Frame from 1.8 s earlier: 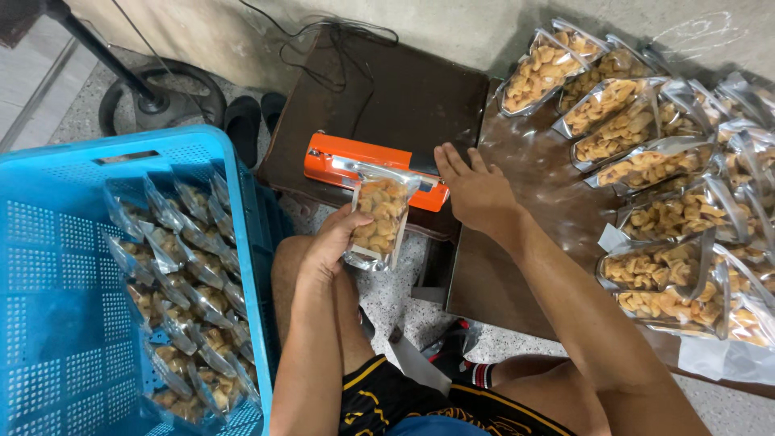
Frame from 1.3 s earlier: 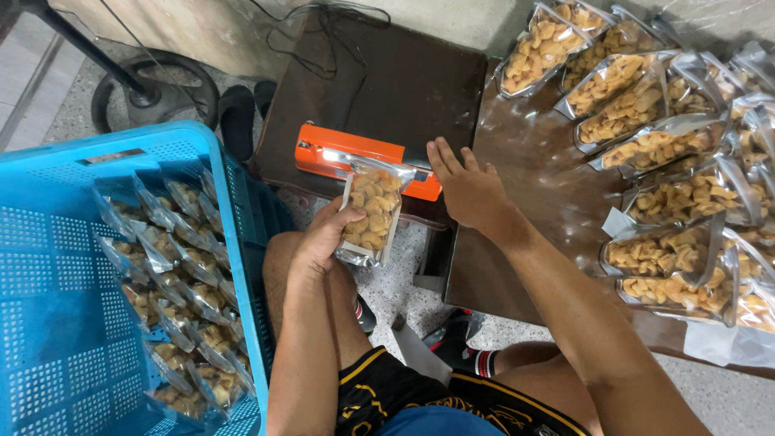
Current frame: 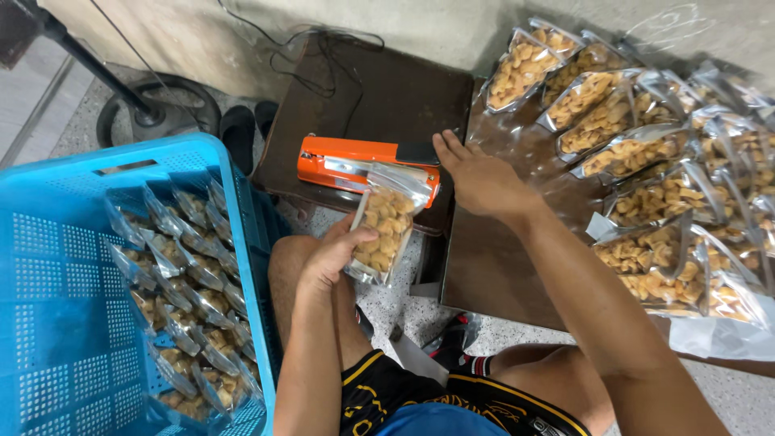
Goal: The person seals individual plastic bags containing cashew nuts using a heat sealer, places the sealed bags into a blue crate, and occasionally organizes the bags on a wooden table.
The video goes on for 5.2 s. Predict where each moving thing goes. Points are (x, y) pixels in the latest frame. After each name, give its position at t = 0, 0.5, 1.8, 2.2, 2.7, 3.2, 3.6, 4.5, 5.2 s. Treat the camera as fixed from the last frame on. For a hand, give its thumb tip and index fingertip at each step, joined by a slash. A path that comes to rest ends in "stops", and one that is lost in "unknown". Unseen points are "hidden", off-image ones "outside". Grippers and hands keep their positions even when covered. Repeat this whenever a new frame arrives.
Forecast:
clear bag of cashews: (385, 225) (362, 231) hidden hidden hidden hidden hidden (133, 342) (133, 342)
clear bag of cashews: (642, 251) (642, 251) (642, 251) (642, 251) (642, 251) (642, 251) (642, 251) (425, 224) (379, 209)
left hand: (373, 233)/(379, 215) (345, 282)/(340, 218) (101, 331)/(114, 344) (118, 274)/(125, 274) (395, 239)/(393, 231) (533, 277)/(534, 270) (534, 272)/(534, 276) (418, 242)/(425, 229) (370, 215)/(372, 197)
right hand: (470, 183)/(441, 137) (394, 187)/(390, 190) (152, 359)/(143, 362) (182, 311)/(167, 306) (396, 282)/(385, 260) (524, 306)/(525, 285) (678, 273)/(721, 257) (485, 187)/(492, 148) (456, 187)/(433, 145)

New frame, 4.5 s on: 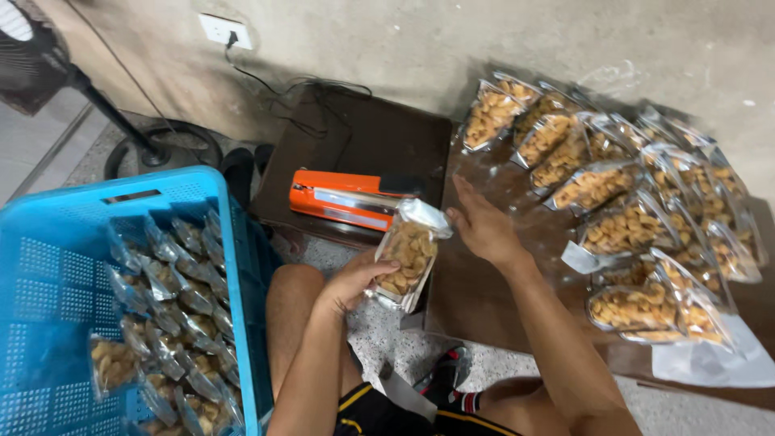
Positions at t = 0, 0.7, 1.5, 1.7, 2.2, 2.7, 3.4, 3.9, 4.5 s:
clear bag of cashews: (407, 254) (364, 242) (362, 242) (363, 241) (367, 240) (363, 268) (270, 299) (145, 401) (167, 395)
left hand: (395, 265)/(403, 254) (349, 241)/(353, 225) (347, 241)/(350, 228) (347, 239)/(350, 227) (350, 243)/(354, 229) (337, 308)/(333, 273) (187, 418)/(162, 343) (93, 331)/(98, 344) (135, 334)/(148, 348)
right hand: (451, 212)/(455, 177) (429, 214)/(406, 178) (428, 220)/(403, 183) (429, 219)/(403, 183) (431, 218)/(404, 183) (391, 215)/(384, 175) (220, 283)/(248, 282) (87, 427)/outside (120, 434)/(116, 426)

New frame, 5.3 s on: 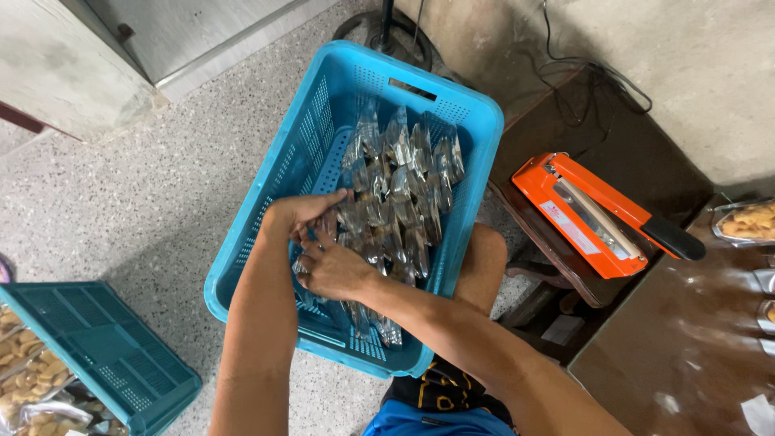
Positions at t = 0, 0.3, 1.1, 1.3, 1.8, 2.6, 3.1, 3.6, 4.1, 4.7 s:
orange heat sealer: (586, 214) (586, 214) (586, 214) (586, 214) (586, 214) (586, 214) (586, 230) (579, 229) (582, 230) (596, 231)
clear bag of cashews: outside outside outside outside outside (623, 336) (574, 266) (569, 266) stops
left hand: (345, 192)/(335, 221) (339, 184)/(330, 209) (548, 275)/(541, 268) (711, 398)/(690, 385) outside (653, 359)/(650, 339) (607, 264)/(599, 272) (605, 262)/(597, 271) (606, 262)/(596, 270) (600, 265)/(589, 272)
right hand: (306, 282)/(307, 274) (315, 275)/(303, 267) (547, 310)/(542, 278) (713, 412)/(719, 386) outside (735, 332)/(735, 311) (703, 304)/(714, 257) (675, 299)/(689, 262) (672, 298)/(688, 262) (692, 300)/(702, 254)

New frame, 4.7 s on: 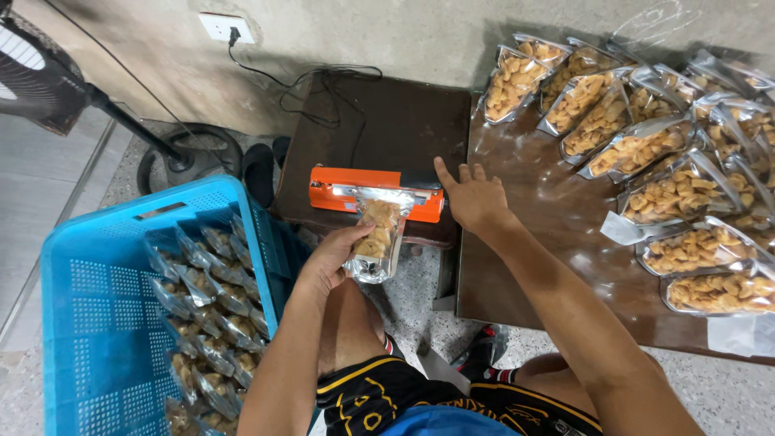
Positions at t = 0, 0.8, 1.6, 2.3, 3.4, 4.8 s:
clear bag of cashews: (375, 235) (386, 246) outside outside (229, 395) hidden
left hand: (369, 225)/(379, 231) (377, 273)/(383, 236) (74, 365)/(86, 357) (191, 389)/(188, 386) (154, 326)/(201, 350) (136, 375)/(157, 391)
right hand: (459, 193)/(439, 157) (427, 213)/(434, 153) (164, 408)/outside outside (241, 371)/(225, 383) (243, 376)/(210, 391)

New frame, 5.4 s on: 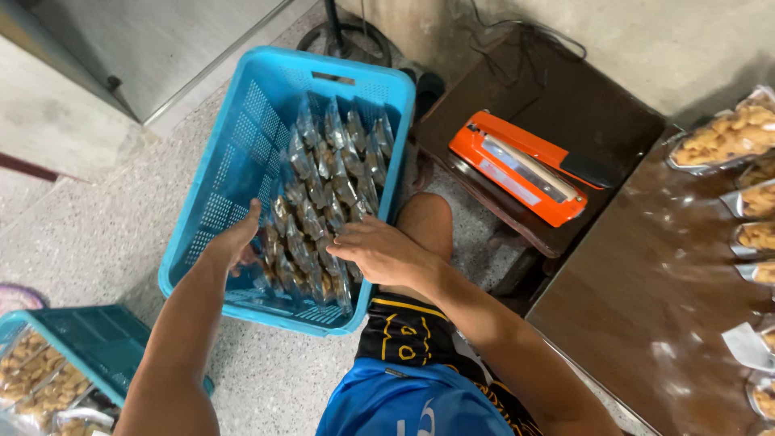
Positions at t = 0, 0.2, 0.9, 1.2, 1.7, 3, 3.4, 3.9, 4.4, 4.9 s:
clear bag of cashews: hidden hidden outside outside (771, 381) (543, 212) (537, 212) (533, 213) (531, 214) (534, 237)
left hand: (256, 199)/(251, 219) (244, 183)/(242, 203) (632, 278)/(623, 272) (660, 327)/(645, 327) (624, 355)/(669, 293) (523, 199)/(539, 200) (518, 200)/(529, 199) (517, 201)/(527, 203) (518, 201)/(529, 201) (516, 228)/(527, 236)
right hand: (360, 262)/(332, 249) (377, 255)/(346, 243) (653, 319)/(663, 292) outside outside (628, 236)/(623, 185) (621, 230)/(617, 188) (614, 237)/(611, 193) (613, 238)/(611, 190) (645, 241)/(662, 178)

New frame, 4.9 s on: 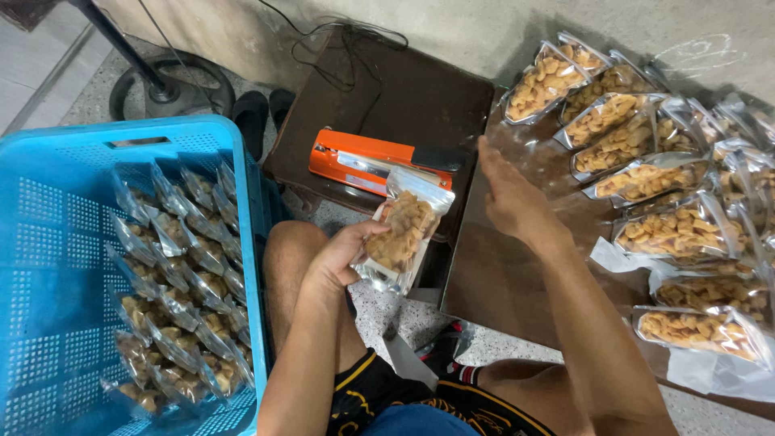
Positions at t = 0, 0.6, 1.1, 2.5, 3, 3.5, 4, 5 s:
clear bag of cashews: (401, 231) (402, 257) (94, 217) (108, 202) stops
clear bag of cashews: (700, 331) (700, 331) (700, 331) (700, 331) (700, 331) (696, 331) (534, 276) (384, 217)
left hand: (385, 226)/(401, 228) (378, 279)/(397, 240) (88, 234)/(57, 220) (169, 219)/(134, 179) (580, 287)/(583, 242) (623, 312)/(639, 278) (502, 294)/(493, 230) (385, 201)/(390, 196)
right hand: (494, 195)/(483, 136) (439, 211)/(437, 216) (105, 181)/(42, 190) (188, 225)/(125, 179) (614, 285)/(619, 246) (731, 338)/(729, 324) (580, 264)/(565, 240) (474, 184)/(456, 145)

